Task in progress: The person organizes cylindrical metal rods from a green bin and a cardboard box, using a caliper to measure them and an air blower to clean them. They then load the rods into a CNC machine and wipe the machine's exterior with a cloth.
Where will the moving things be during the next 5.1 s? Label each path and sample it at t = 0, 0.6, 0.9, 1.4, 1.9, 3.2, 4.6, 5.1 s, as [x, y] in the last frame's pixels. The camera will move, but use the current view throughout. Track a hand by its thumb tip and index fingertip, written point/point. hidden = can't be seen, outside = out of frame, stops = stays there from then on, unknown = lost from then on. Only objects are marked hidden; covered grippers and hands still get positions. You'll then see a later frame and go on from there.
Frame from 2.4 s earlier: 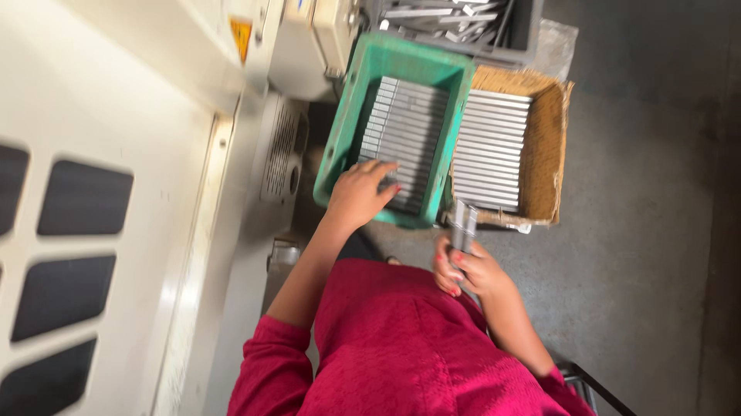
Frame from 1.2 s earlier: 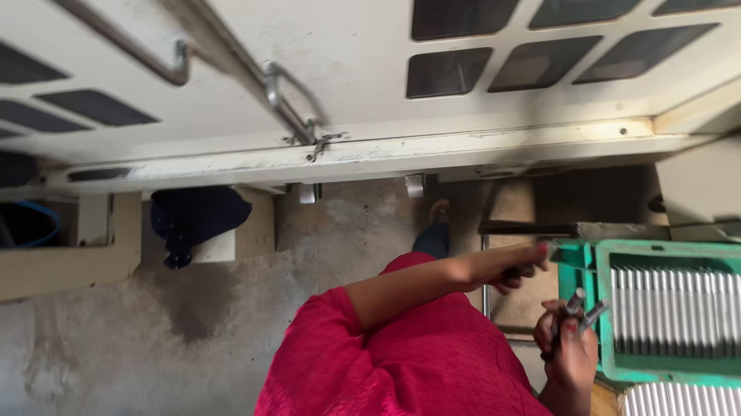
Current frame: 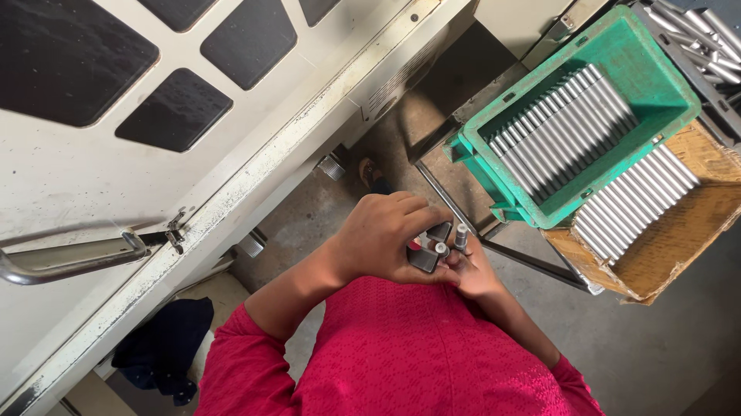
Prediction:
pair of machined metal rods: [452, 243] [470, 248] [473, 268] [446, 243] [446, 297] [457, 261] [531, 184] [565, 123]
small dark metal snap gauge: [427, 250] [462, 265] [469, 280] [433, 253] [459, 277] [473, 275] [487, 68] [477, 96]
left hand: [455, 278]/[447, 215] [470, 299]/[474, 235] [464, 312]/[479, 251] [455, 314]/[462, 230] [459, 321]/[486, 248] [476, 317]/[492, 246] [495, 125]/[495, 67] [477, 141]/[482, 95]
right hand: [441, 249]/[431, 242] [458, 271]/[449, 238] [455, 295]/[449, 259] [444, 254]/[442, 245] [461, 310]/[437, 290] [440, 283]/[436, 256] [532, 175]/[521, 197] [571, 141]/[571, 131]

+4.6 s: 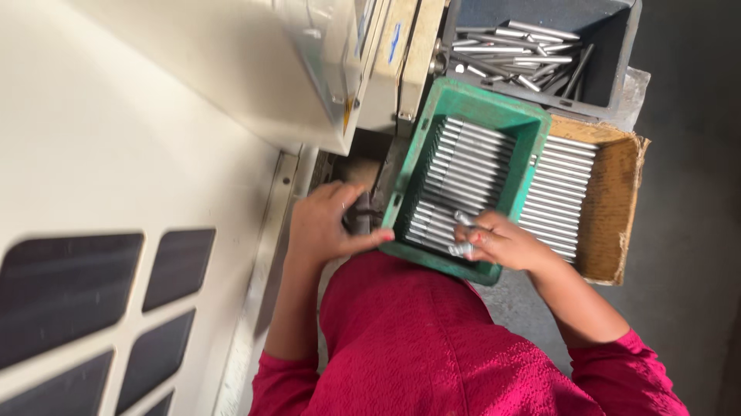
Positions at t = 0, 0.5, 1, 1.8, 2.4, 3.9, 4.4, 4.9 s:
pair of machined metal rods: [465, 235] [466, 146] [474, 146] hidden hidden hidden hidden hidden
small dark metal snap gauge: [359, 216] [371, 215] [430, 243] [448, 244] hidden hidden hidden hidden
left hand: [398, 236]/[369, 191] [396, 239]/[379, 198] [431, 267]/[433, 225] [363, 247]/[411, 206] outside/[266, 414] outside outside outside
right hand: [459, 231]/[465, 245] [480, 159]/[475, 149] [491, 159]/[475, 145] [401, 298]/[399, 228] outside outside outside outside

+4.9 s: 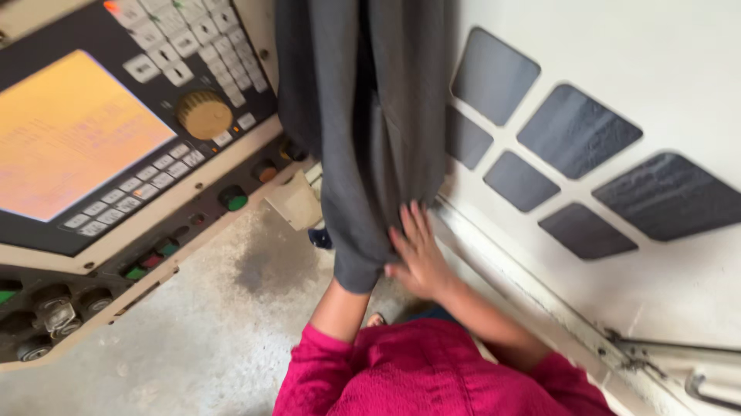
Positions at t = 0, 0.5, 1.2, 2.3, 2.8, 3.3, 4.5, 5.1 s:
gray cloth: [368, 139] [386, 146] [388, 130] [524, 142] [410, 148] [425, 116] [367, 136] [386, 124]
left hand: [368, 192]/[364, 159] [414, 210]/[419, 184] [415, 231]/[417, 199] [310, 257]/[313, 228] [349, 268]/[392, 192] [433, 299]/[444, 250] [400, 225]/[417, 182] [414, 260]/[430, 239]
right hand: [387, 269]/[389, 227] [435, 184]/[428, 163] [380, 273]/[364, 205] [690, 220]/[653, 139] [395, 247]/[380, 199] [515, 143]/[485, 125] [397, 194]/[409, 146] [412, 218]/[423, 187]

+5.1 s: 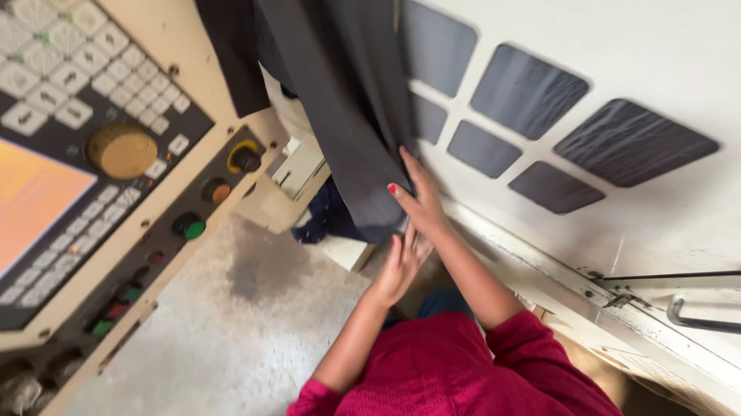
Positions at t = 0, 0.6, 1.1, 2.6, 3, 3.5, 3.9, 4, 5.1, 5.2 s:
left hand: [398, 242]/[410, 217] [378, 297]/[371, 292] [528, 353]/[530, 347] outside outside outside outside outside outside outside
right hand: [388, 200]/[392, 167] [497, 361]/[499, 359] outside outside outside outside outside outside outside outside

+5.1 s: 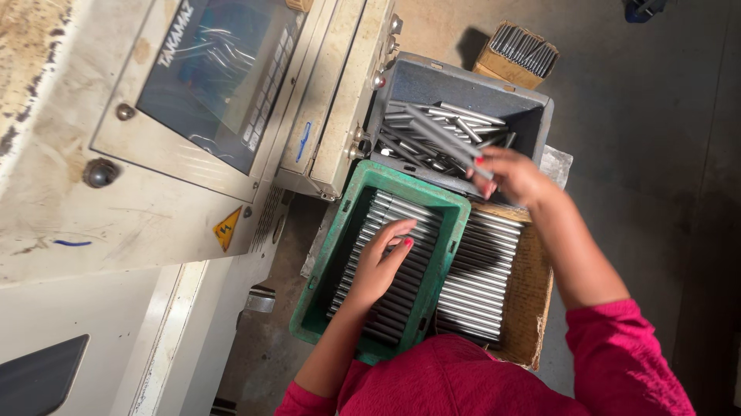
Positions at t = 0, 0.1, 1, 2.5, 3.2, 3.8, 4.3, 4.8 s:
bunch of plain steel rods: [448, 141] [433, 171] [366, 235] [387, 228] [393, 227] [377, 223] stops
left hand: [411, 241]/[414, 219] [415, 231]/[418, 202] [344, 207]/[352, 204] [378, 209]/[390, 180] [383, 219]/[385, 182] [352, 214]/[367, 180] stops
right hand: [477, 164]/[470, 174] [467, 196]/[454, 207] [422, 155]/[422, 129] [407, 228]/[420, 212] [460, 213]/[435, 192] [452, 209]/[434, 183] [438, 130]/[429, 116] [433, 138]/[434, 124]

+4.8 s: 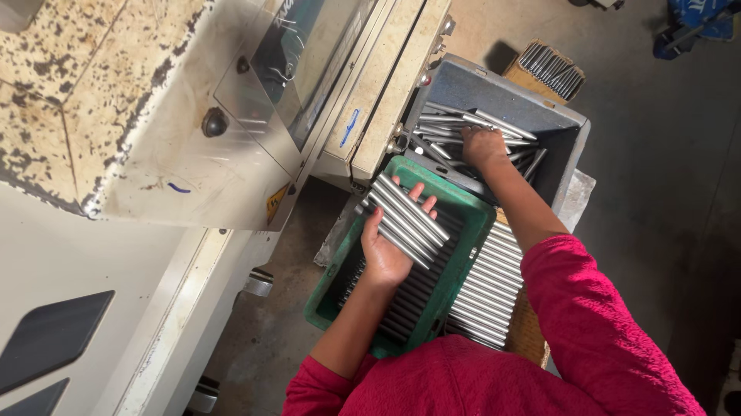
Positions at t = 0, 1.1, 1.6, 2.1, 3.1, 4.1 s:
bunch of plain steel rods: [404, 221] [410, 215] [414, 237] outside outside outside
left hand: [377, 206]/[396, 178] [386, 206]/[418, 185] [379, 238]/[422, 197] outside/[371, 380] outside outside
right hand: [459, 144]/[461, 130] [437, 210]/[449, 195] [437, 224]/[452, 213] [509, 410]/[467, 364] outside outside

